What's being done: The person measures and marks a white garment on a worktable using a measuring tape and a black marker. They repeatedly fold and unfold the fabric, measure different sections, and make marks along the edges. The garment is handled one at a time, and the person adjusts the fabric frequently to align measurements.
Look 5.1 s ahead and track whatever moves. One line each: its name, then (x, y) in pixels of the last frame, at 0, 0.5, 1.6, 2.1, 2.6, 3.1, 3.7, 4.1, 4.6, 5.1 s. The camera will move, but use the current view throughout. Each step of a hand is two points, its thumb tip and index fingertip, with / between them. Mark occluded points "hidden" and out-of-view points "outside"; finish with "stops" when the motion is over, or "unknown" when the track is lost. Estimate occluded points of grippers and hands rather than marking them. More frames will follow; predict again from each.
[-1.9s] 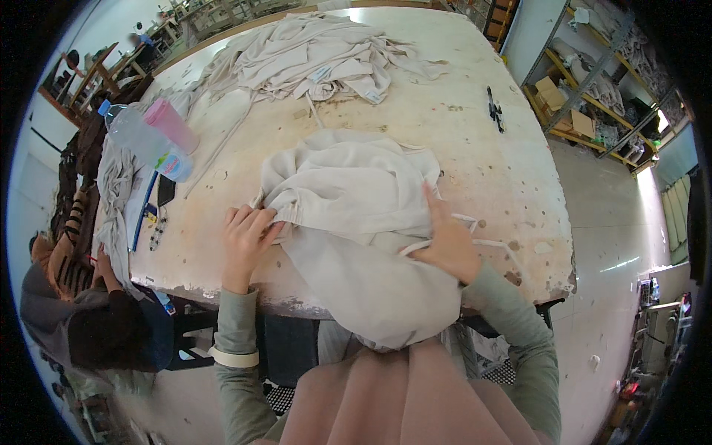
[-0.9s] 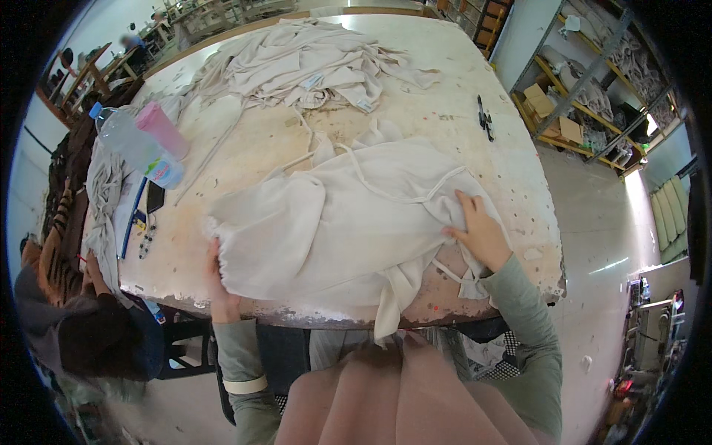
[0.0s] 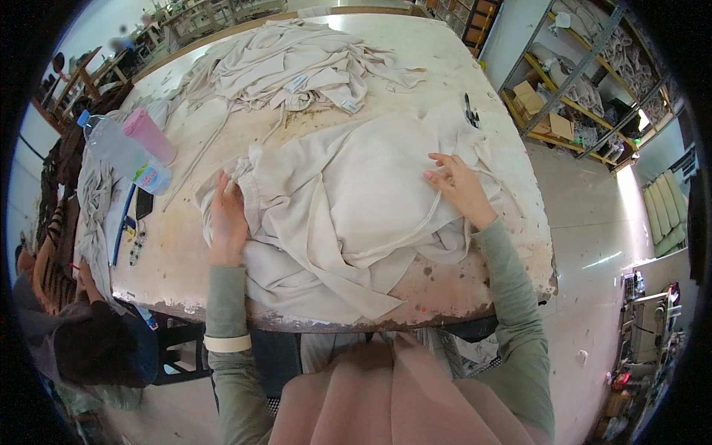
white garment: (350, 211) (333, 214) (303, 253) (336, 227) (336, 226) (339, 252) (335, 9) (343, 133) (363, 204) (369, 205)
left hand: (226, 179)/(233, 166) (167, 175)/(167, 161) (109, 273)/(116, 250) (133, 249)/(144, 237) (128, 259)/(138, 247) (214, 258)/(214, 247) (101, 87)/(106, 82) (113, 188)/(121, 175) (185, 286)/(180, 277) (217, 202)/(212, 193)
right hand: (435, 173)/(436, 158) (494, 152)/(495, 148) (442, 156)/(441, 150) (516, 199)/(515, 183) (485, 174)/(490, 172) (437, 217)/(435, 184) (604, 88)/(607, 76) (580, 186)/(577, 180) (537, 284)/(536, 283) (497, 215)/(502, 198)

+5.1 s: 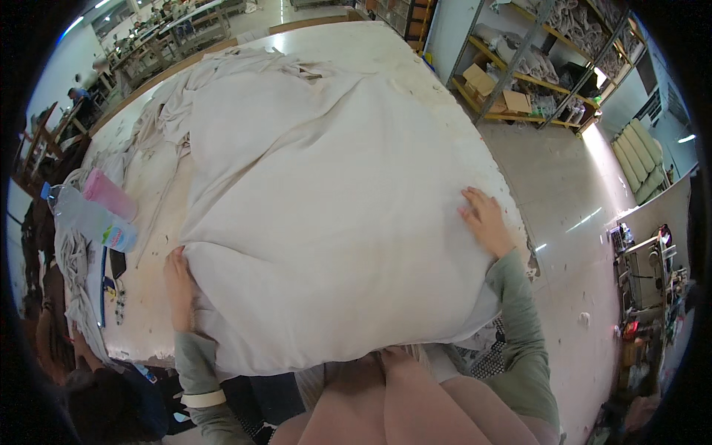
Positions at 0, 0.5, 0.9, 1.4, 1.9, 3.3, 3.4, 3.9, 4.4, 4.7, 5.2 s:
white garment: (334, 222) (322, 224) (319, 215) (324, 255) (332, 232) stops
multicolored measuring tape: hidden hidden hidden hidden hidden (376, 183) (376, 183) (373, 182) (373, 181) (372, 180) (356, 201)
left hand: (183, 250)/(178, 242) (174, 203)/(178, 201) (170, 182)/(150, 168) (195, 278)/(186, 265) (311, 367)/(304, 350) (179, 226)/(176, 230) (179, 225)/(176, 229) (178, 224)/(173, 228) (177, 224)/(173, 228) (177, 224)/(173, 228) (162, 249)/(160, 255)
right hand: (461, 208)/(465, 190) (462, 139)/(469, 142) (438, 108)/(449, 96) (451, 168)/(464, 147) (326, 392)/(310, 370) (494, 388)/(476, 382) (482, 402)/(463, 398) (459, 374)/(445, 364) (430, 275)/(420, 258) (454, 412)/(433, 410) (470, 187)/(466, 173)

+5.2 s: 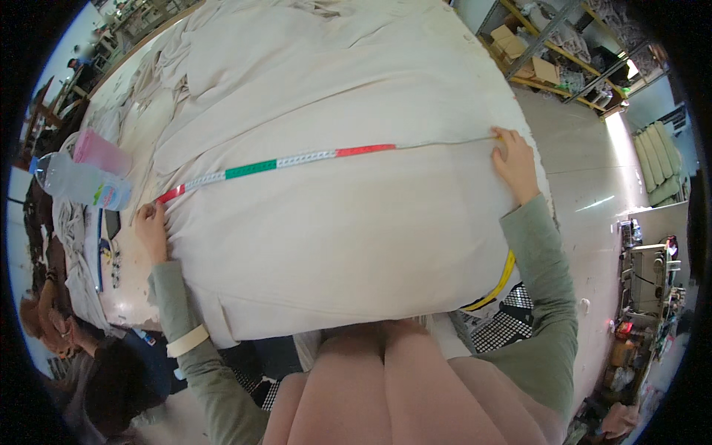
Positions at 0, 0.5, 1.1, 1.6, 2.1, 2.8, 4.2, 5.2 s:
white garment: (328, 178) (328, 178) (328, 178) (328, 178) (328, 178) (328, 178) (343, 283) (354, 207)
multicolored measuring tape: (373, 148) (390, 139) (385, 141) (368, 145) (376, 147) (367, 142) hidden hidden
left hand: (158, 203)/(155, 209) (145, 212)/(144, 217) (137, 228)/(140, 228) (149, 226)/(148, 221) (141, 227)/(141, 223) (136, 227)/(134, 219) (122, 349)/(127, 339) (143, 264)/(143, 260)
right hand: (499, 148)/(496, 132) (553, 125)/(545, 125) (503, 126)/(501, 124) (508, 122)/(507, 122) (502, 128)/(500, 127) (503, 125)/(503, 121) (611, 207)/(606, 184) (501, 156)/(501, 151)

